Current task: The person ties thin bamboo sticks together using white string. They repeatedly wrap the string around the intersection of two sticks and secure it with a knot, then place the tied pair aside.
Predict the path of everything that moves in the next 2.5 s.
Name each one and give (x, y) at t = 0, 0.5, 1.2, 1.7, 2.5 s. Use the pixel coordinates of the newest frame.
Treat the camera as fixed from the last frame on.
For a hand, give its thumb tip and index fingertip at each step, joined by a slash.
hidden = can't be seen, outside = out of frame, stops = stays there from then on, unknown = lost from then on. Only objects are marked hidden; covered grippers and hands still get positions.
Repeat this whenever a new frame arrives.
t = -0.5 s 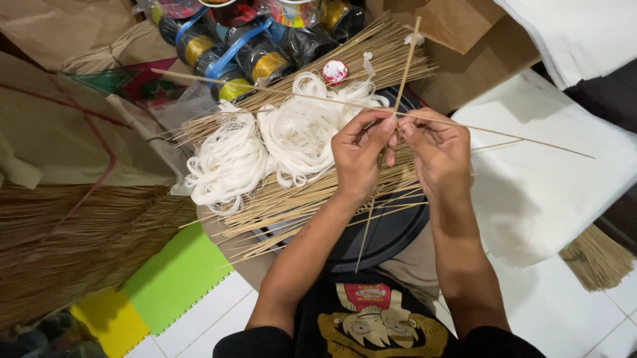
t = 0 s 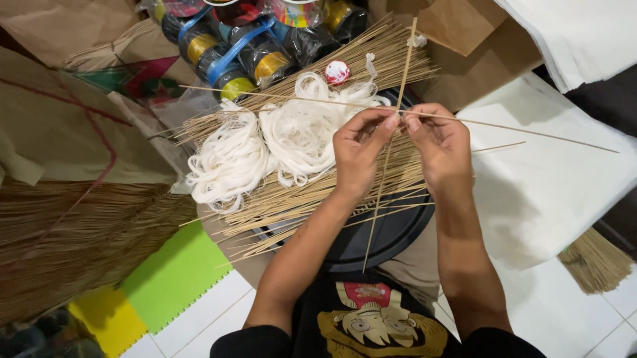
crossed pair of thin bamboo sticks: (397, 113) (397, 114) (394, 114) (385, 115) (294, 199)
thin white tying string: (401, 115) (401, 116) (399, 117) (395, 138) (380, 65)
left hand: (395, 119)/(392, 113) (395, 120)/(392, 114) (392, 122)/(390, 114) (382, 123)/(382, 116) (298, 205)/(296, 199)
right hand: (408, 119)/(407, 117) (410, 119)/(409, 115) (407, 118)/(402, 115) (408, 159)/(411, 158) (398, 20)/(395, 23)

